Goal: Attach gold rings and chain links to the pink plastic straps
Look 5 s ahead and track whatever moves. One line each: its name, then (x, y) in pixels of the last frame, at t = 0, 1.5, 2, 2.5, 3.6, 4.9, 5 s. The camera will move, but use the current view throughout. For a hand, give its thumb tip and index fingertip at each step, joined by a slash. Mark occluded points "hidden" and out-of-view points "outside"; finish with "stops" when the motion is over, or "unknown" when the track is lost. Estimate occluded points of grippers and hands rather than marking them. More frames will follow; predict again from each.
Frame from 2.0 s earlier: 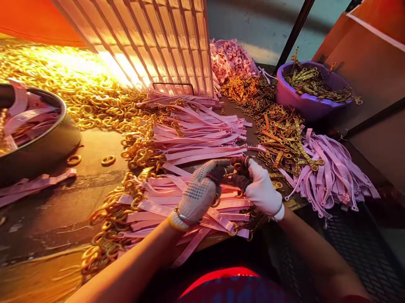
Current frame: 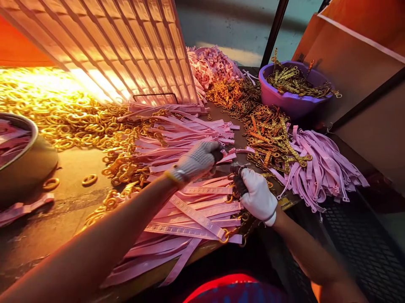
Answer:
pink plastic strap: (180, 167) (178, 195) (195, 184) hidden hidden hidden hidden
gold ring: hidden hidden hidden hidden (220, 182) (241, 179) (241, 180)
gold chain link piece: hidden hidden hidden hidden (228, 176) (251, 180) (250, 181)
left hand: (224, 154)/(226, 157) (213, 203)/(222, 201) (173, 153)/(177, 152) unknown
right hand: (243, 187)/(234, 180) (229, 201)/(226, 200) (258, 168)/(259, 161) (255, 134)/(253, 134) (221, 186)/(216, 172) (246, 190)/(239, 182) (248, 195)/(239, 185)

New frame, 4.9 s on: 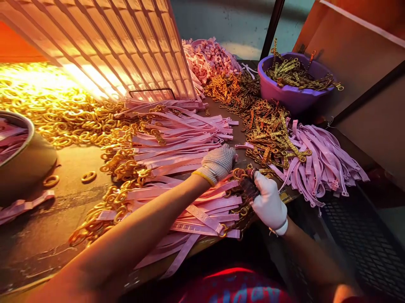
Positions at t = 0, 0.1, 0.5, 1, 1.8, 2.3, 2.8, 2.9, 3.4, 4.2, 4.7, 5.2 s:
gold ring: (239, 173) (238, 175) (220, 178) (219, 185) hidden hidden hidden hidden hidden hidden hidden hidden
gold chain link piece: (248, 174) (248, 175) (230, 176) (226, 181) hidden hidden hidden hidden hidden hidden hidden hidden
pink plastic strap: (184, 167) (183, 167) (178, 179) (175, 188) (189, 184) (196, 182) hidden hidden hidden hidden hidden hidden
gold ring: hidden hidden hidden hidden hidden hidden (214, 173) (216, 173) (210, 171) (215, 179) (205, 179) (211, 185)
gold chain link piece: hidden hidden hidden hidden hidden hidden (257, 121) (253, 114) (222, 161) (227, 173) (222, 171) (227, 174)
left hand: (239, 159)/(234, 158) (238, 159)/(233, 157) (214, 176)/(210, 191) (218, 191)/(219, 197) (216, 195)/(219, 202) (158, 179)/(166, 182) (209, 169)/(207, 157) (211, 169)/(208, 158) (210, 169)/(204, 156) (212, 190)/(217, 173) (195, 180)/(204, 175) (206, 185)/(203, 174)
right hand: (244, 185)/(236, 177) (245, 190)/(236, 180) (234, 194)/(228, 189) (232, 193)/(227, 188) (231, 195)/(227, 193) (257, 143)/(259, 147) (258, 122)/(255, 121) (255, 113)/(249, 109) (215, 172)/(207, 157) (214, 175)/(221, 166) (208, 178)/(210, 170) (223, 182)/(215, 178)

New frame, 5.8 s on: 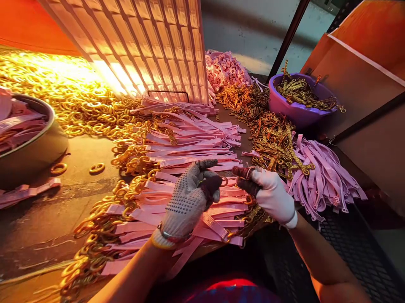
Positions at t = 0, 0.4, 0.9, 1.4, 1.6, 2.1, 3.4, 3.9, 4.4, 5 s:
gold ring: (225, 180) (235, 186) (246, 187) (254, 179) (250, 174) (231, 174) hidden hidden hidden hidden
gold chain link piece: (246, 175) (248, 191) (251, 212) (254, 232) (254, 236) (252, 237) (242, 239) (254, 236) stops
pink plastic strap: hidden hidden hidden (199, 167) (198, 173) (189, 176) (185, 220) (207, 214) hidden hidden
left hand: (221, 175)/(217, 163) (238, 184)/(238, 175) (248, 179)/(249, 177) (237, 170)/(241, 170) (233, 171)/(231, 174) (230, 174)/(221, 187) (226, 193)/(225, 202) (222, 175)/(226, 173) (212, 182)/(217, 173) (226, 195)/(219, 165)
right hand: (244, 181)/(231, 174) (247, 205)/(240, 198) (247, 208)/(246, 199) (262, 193)/(255, 177) (259, 194)/(249, 183) (241, 189)/(233, 184) (233, 197)/(231, 199) (267, 154)/(266, 153) unknown

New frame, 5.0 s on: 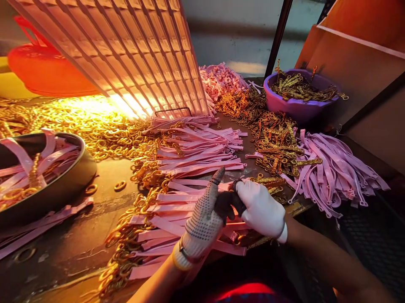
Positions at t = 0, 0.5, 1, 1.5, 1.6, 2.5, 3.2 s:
gold ring: (232, 194) (239, 193) (234, 187) (229, 182) (228, 185) hidden hidden
gold chain link piece: (239, 187) (247, 193) (242, 187) (237, 182) (236, 187) (262, 239) hidden
pink plastic strap: hidden hidden (201, 165) (190, 181) (188, 182) (200, 186) hidden
pile of pink straps with gold rings and chains: (187, 226) (187, 226) (187, 226) (187, 226) (187, 226) (187, 226) (195, 218)
left hand: (230, 198)/(220, 170) (238, 180)/(241, 174) (245, 162)/(246, 161) (228, 186)/(222, 199) (230, 190)/(227, 201) (231, 201)/(232, 206) (210, 244)/(219, 215)
right hand: (244, 200)/(237, 196) (250, 209)/(246, 203) unknown

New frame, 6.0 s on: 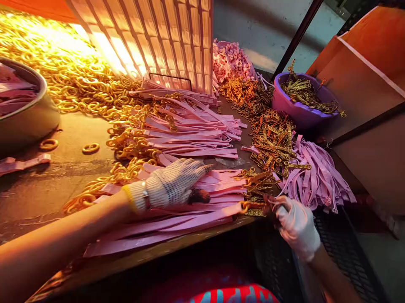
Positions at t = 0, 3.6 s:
left hand: (210, 192)/(209, 167) (65, 33)/(60, 36)

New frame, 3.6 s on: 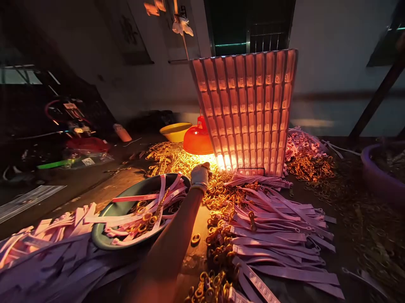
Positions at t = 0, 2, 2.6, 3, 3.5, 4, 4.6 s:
gold chain link piece: hidden (399, 249) outside outside outside outside outside
left hand: (211, 161)/(208, 162) (300, 255)/(306, 260) outside outside outside (301, 221)/(295, 218) (292, 211)/(289, 215)

